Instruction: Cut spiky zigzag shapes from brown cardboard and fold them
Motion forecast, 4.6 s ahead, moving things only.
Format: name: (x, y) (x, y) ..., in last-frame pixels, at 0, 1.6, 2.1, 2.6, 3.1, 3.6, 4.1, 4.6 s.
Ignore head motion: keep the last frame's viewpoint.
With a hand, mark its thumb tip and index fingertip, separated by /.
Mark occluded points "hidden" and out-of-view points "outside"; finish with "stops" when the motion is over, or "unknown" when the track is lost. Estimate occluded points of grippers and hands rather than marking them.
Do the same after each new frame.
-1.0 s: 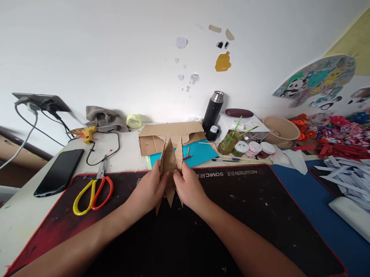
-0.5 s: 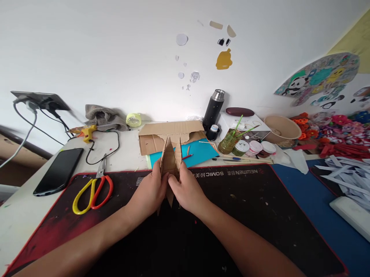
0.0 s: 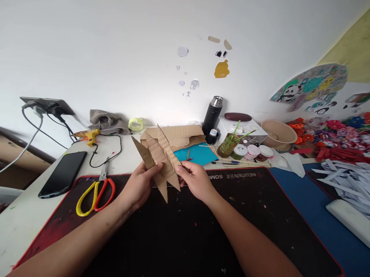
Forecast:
spiky zigzag brown cardboard cutout: (161, 163) (165, 175) (165, 182) (166, 190) (164, 195) (163, 198) stops
left hand: (165, 163)/(163, 156) (156, 170)/(157, 161) (146, 169)/(153, 157) (166, 176)/(169, 177) (165, 183)/(166, 183) (166, 183)/(164, 183) (156, 186)/(157, 187) (156, 187)/(157, 192)
right hand: (174, 166)/(176, 174) (179, 166)/(180, 172) (178, 170)/(182, 178) (174, 178)/(179, 185) (181, 171)/(182, 178) (171, 184)/(171, 181) (171, 185)/(173, 183) (172, 186)/(173, 185)

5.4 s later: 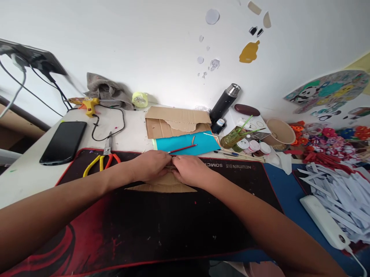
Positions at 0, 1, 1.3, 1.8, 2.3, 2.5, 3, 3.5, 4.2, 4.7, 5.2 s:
left hand: (169, 168)/(167, 168) (153, 166)/(156, 165) (154, 167)/(155, 167) (149, 166)/(154, 165) (148, 170)/(149, 170) (148, 170)/(149, 170) (156, 173)/(156, 175) (158, 176)/(155, 179) (163, 170)/(162, 172) stops
right hand: (172, 170)/(174, 166) (173, 170)/(174, 169) (177, 172)/(175, 170) (179, 169)/(177, 169) (179, 174)/(179, 174) (179, 175)/(179, 175) (178, 176)/(178, 178) (179, 169)/(180, 169) (178, 172)/(179, 170) (177, 173)/(179, 172) (178, 171)/(178, 174)

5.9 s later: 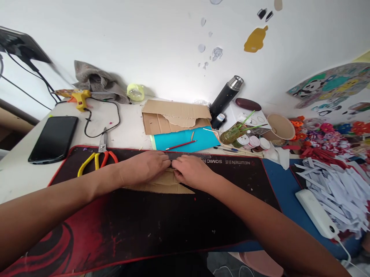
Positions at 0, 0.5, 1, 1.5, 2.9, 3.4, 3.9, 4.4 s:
spiky zigzag brown cardboard cutout: (164, 182) (163, 181) (163, 182) (166, 181) (164, 178) (163, 181) (166, 188) (163, 192)
left hand: (165, 169)/(165, 172) (156, 167)/(155, 169) (157, 168)/(154, 175) (156, 171)/(152, 174) (151, 166)/(149, 169) (162, 168)/(161, 172) (159, 174)/(159, 178) (160, 177)/(166, 179)
right hand: (175, 169)/(176, 171) (176, 169)/(177, 171) (176, 172)/(178, 173) (187, 171)/(185, 171) (180, 170)/(181, 168) (176, 172)/(177, 173) (174, 177)/(176, 179) (174, 181)/(174, 184)

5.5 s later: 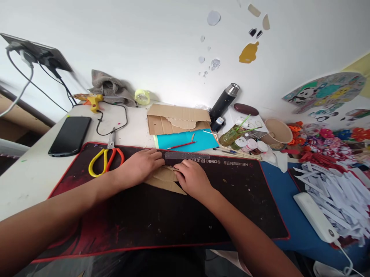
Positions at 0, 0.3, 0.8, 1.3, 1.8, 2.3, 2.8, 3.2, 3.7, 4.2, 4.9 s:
spiky zigzag brown cardboard cutout: (164, 178) (163, 175) (165, 169) (169, 166) (171, 157) (178, 176) (169, 170) (170, 171) (171, 173) (163, 169) (166, 174)
left hand: (158, 165)/(163, 168) (161, 162)/(168, 162) (161, 159)/(167, 159) (164, 180)/(164, 178) (169, 167)/(169, 169) (177, 159)/(183, 149) (165, 159)/(166, 160) (166, 162)/(164, 161) (166, 165)/(167, 168) (152, 161)/(154, 159) (163, 162)/(166, 163)
right hand: (175, 172)/(173, 169) (167, 194)/(170, 163) (175, 181)/(175, 166) (174, 180)/(174, 166) (184, 171)/(184, 173) (180, 171)/(174, 160) (179, 164)/(179, 161) (178, 163)/(181, 163) (176, 165)/(179, 165) (173, 162)/(175, 166) (171, 163)/(173, 166)

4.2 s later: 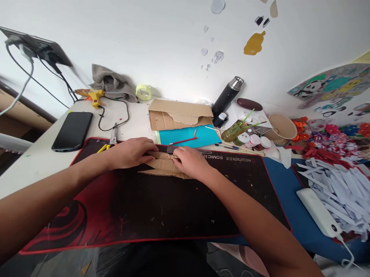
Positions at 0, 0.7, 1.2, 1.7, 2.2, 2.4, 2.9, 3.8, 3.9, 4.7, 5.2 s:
spiky zigzag brown cardboard cutout: (165, 165) (168, 169) (170, 168) (172, 170) (176, 171) (176, 170) (175, 170) (170, 167) (169, 167) (170, 172) (169, 172)
left hand: (154, 157)/(156, 155) (165, 158)/(168, 159) (166, 158)/(170, 157) (166, 159)/(166, 164) (172, 162)/(175, 160) (174, 160)/(175, 162) (174, 158)/(179, 162) (165, 156)/(162, 158) (166, 157)/(163, 159) (170, 160)/(166, 164) (168, 161)/(167, 166)
right hand: (175, 158)/(177, 161) (173, 159)/(175, 161) (179, 161)/(180, 160) (183, 162)/(183, 163) (190, 162)/(189, 162) (189, 164)/(188, 162) (188, 163)/(189, 165) (184, 163)/(184, 162) (182, 162)/(183, 163) (179, 164)/(180, 164) (179, 163)/(180, 164)

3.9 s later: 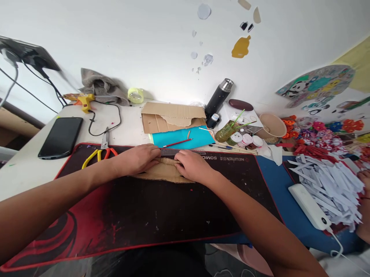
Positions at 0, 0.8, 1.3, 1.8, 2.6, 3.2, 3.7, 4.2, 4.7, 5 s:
black smartphone: (61, 137) (61, 137) (61, 137) (61, 137) (68, 124) (64, 126) stops
left hand: (161, 160)/(157, 162) (164, 163)/(161, 167) (163, 164)/(162, 168) (75, 128)/(48, 123) (88, 126)/(51, 118) (43, 132)/(52, 138) (98, 123)/(97, 115) (159, 161)/(159, 162) (155, 161)/(155, 163) (155, 162)/(154, 167)

